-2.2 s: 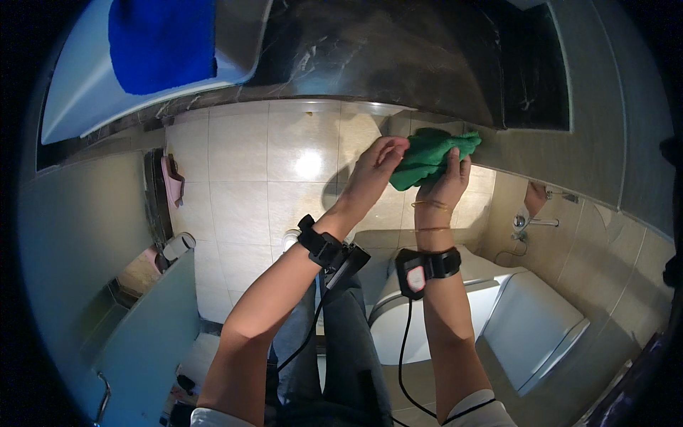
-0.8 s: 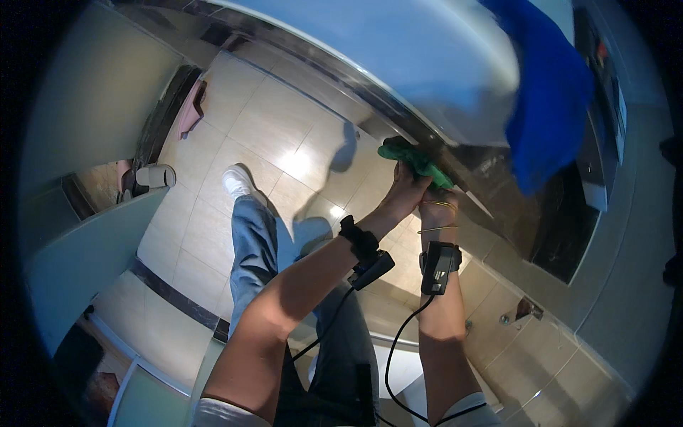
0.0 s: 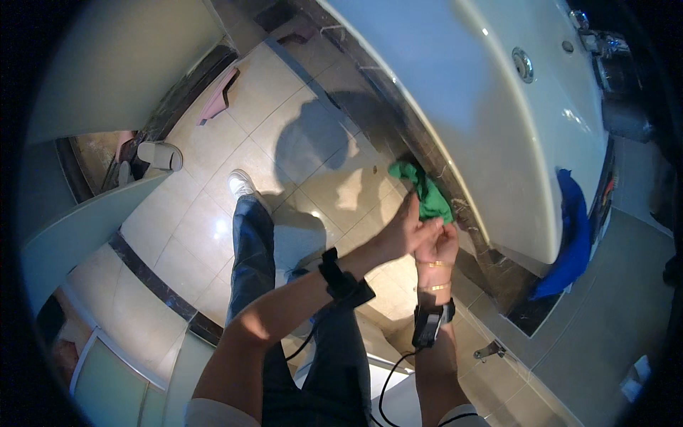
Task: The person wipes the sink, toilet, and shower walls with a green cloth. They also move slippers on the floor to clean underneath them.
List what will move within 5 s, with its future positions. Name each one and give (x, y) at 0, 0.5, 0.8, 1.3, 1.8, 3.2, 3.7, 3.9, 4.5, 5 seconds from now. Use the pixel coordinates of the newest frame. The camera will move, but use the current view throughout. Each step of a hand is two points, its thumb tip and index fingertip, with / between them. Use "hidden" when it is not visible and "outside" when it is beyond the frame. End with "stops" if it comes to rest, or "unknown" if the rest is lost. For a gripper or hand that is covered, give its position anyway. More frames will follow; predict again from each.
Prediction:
green cloth: (425, 190) (371, 116) (314, 54) outside outside outside outside outside outside outside
left hand: (438, 221)/(431, 189) (379, 127)/(373, 117) (310, 52)/(307, 52) outside outside outside outside outside outside (236, 1)/(244, 5)
right hand: (444, 221)/(439, 212) (404, 141)/(388, 118) (330, 75)/(322, 74) (286, 14)/(305, 8) outside outside outside outside outside outside

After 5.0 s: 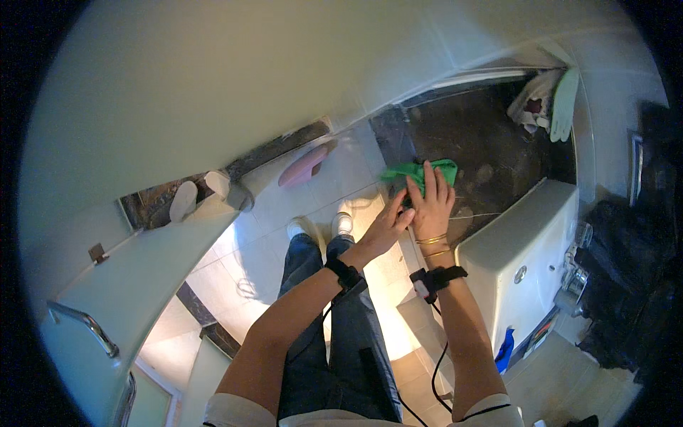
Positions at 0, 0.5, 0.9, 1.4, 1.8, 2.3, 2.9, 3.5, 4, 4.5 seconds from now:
green cloth: (423, 173) (424, 50) (370, 93) hidden outside outside hidden hidden hidden hidden
left hand: (410, 209)/(402, 188) (442, 113)/(417, 67) (376, 136)/(360, 105) unknown
right hand: (413, 193)/(411, 173) (420, 90)/(413, 64) (387, 112)/(375, 89) unknown

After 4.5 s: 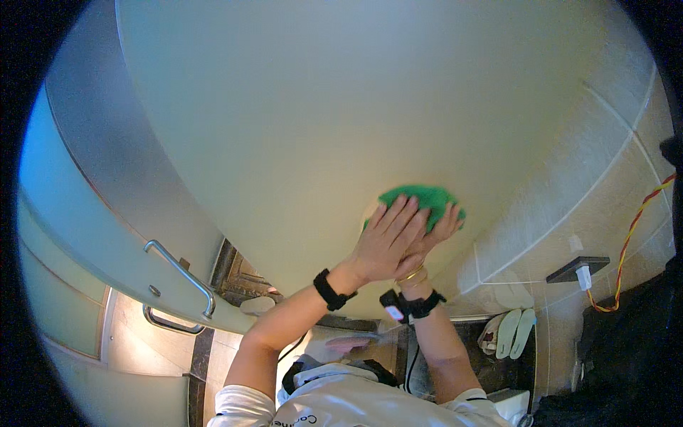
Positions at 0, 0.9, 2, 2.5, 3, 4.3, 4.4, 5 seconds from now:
green cloth: (420, 201) (326, 174) (220, 182) (272, 243) (348, 253) (266, 278) (278, 289) (326, 360)
left hand: (424, 259)/(420, 213) (337, 237)/(300, 189) (234, 228)/(204, 202) (292, 269)/(263, 251) (367, 287)/(340, 255) (271, 302)/(262, 280) (282, 311)/(274, 289) (322, 357)/(322, 349)
right hand: (404, 218)/(422, 206) (311, 204)/(307, 183) (221, 215)/(205, 197) (276, 262)/(262, 250) (342, 271)/(338, 259) (269, 292)/(265, 278) (279, 302)/(277, 288) (328, 359)/(331, 351)

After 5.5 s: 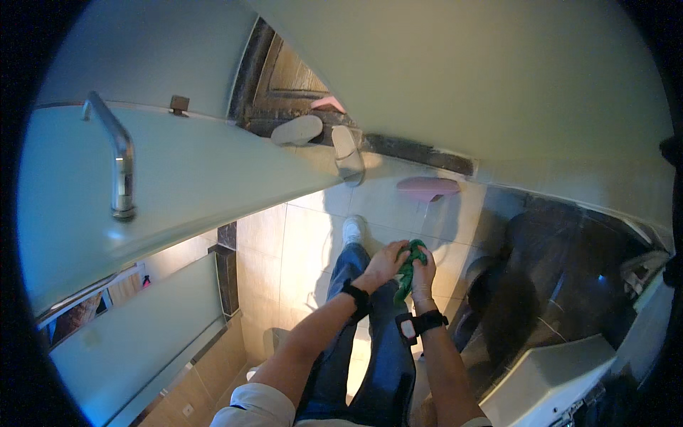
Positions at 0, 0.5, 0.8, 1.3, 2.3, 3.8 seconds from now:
green cloth: (410, 267) (380, 203) (375, 187) (369, 192) (352, 193) (361, 199)
gray slipper: (297, 131) (297, 131) (297, 131) (297, 131) (297, 132) (326, 171)
left hand: (407, 251)/(406, 240) (365, 169)/(358, 166) (337, 136)/(330, 136) (327, 136)/(326, 136) (297, 140)/(298, 142) (344, 174)/(341, 171)
right hand: (414, 260)/(417, 247) (385, 198)/(384, 190) (377, 179)/(375, 173) (371, 184)/(369, 177) (356, 176)/(349, 180) (364, 183)/(357, 186)

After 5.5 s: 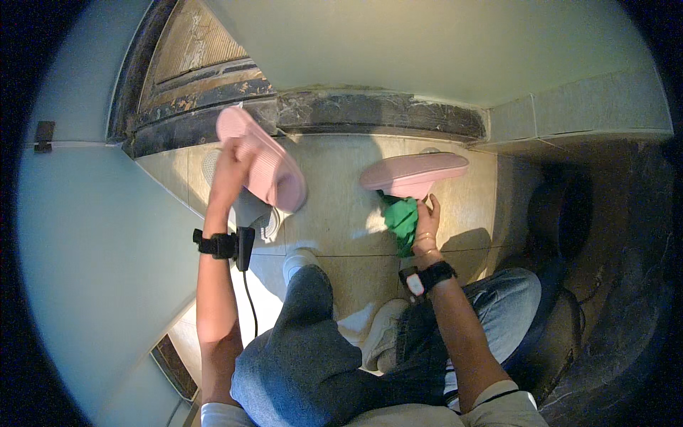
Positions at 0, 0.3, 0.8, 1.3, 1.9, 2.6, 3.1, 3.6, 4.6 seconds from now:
green cloth: (401, 220) (416, 211) (440, 228) (446, 216) (401, 235) (397, 246) (427, 376) hidden hidden
gray slipper: (259, 192) (259, 192) (259, 192) (259, 192) (259, 192) (266, 191) (304, 333) hidden hidden
gray slipper: (229, 190) (229, 190) (229, 190) (229, 190) (229, 190) (233, 215) (242, 406) hidden hidden
pink slipper: (414, 173) (421, 175) (400, 196) (411, 188) (395, 184) (405, 196) (483, 315) hidden hidden
pink slipper: (261, 159) (328, 181) (352, 198) (354, 197) (352, 196) (362, 203) (414, 299) hidden hidden
left hand: (244, 148)/(239, 144) (340, 202)/(338, 185) (365, 214)/(366, 202) (269, 163)/(265, 152) (278, 171)/(270, 155) (251, 214)/(241, 199) (218, 310)/(234, 296) unknown
right hand: (414, 205)/(426, 197) (430, 187)/(431, 188) (405, 209)/(409, 210) (396, 205)/(398, 200) (381, 216)/(374, 197) (388, 224)/(388, 220) (430, 328)/(429, 313) unknown

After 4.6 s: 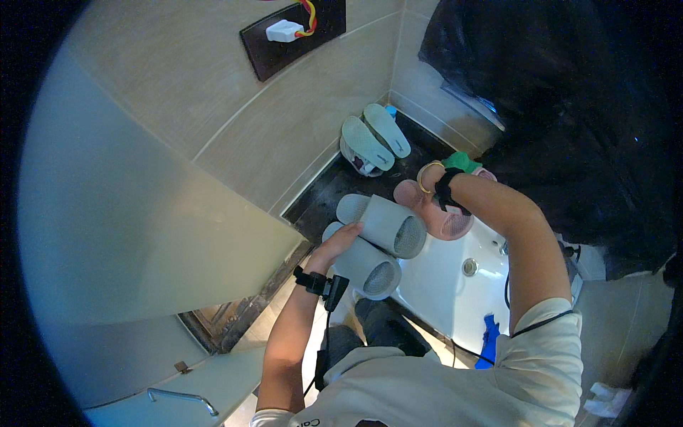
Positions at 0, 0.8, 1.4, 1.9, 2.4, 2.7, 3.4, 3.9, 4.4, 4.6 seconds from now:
green cloth: (460, 163) (452, 144) (453, 158) (414, 182) (318, 226) (260, 240) (174, 172) (158, 201) (190, 241) (147, 234)
gray slipper: (382, 224) (399, 202) (403, 207) (402, 204) (402, 204) (402, 204) hidden hidden hidden hidden
gray slipper: (363, 262) (382, 235) (385, 238) (379, 230) (379, 230) (379, 230) hidden hidden hidden hidden
pink slipper: (479, 179) (427, 157) (426, 158) (453, 157) (453, 157) (453, 157) (453, 157) (453, 157) hidden hidden
pink slipper: (433, 210) (430, 184) (430, 183) (423, 177) (423, 177) (423, 177) (423, 177) (423, 177) (423, 177) hidden
left hand: (361, 224)/(365, 227) (381, 205)/(384, 211) (391, 208)/(384, 214) (378, 199)/(368, 200) (310, 231)/(314, 217) (264, 248)/(263, 233) (193, 215)/(166, 210) (191, 216)/(156, 227) (209, 242)/(183, 255) (173, 235)/(145, 253)
right hand: (428, 205)/(431, 188) (432, 184)/(416, 166) (421, 167)/(421, 166) (399, 176)/(399, 167) (312, 210)/(312, 199) (265, 257)/(254, 224) (181, 195)/(162, 187) (175, 216)/(154, 217) (211, 241)/(194, 253) (165, 244)/(147, 251)

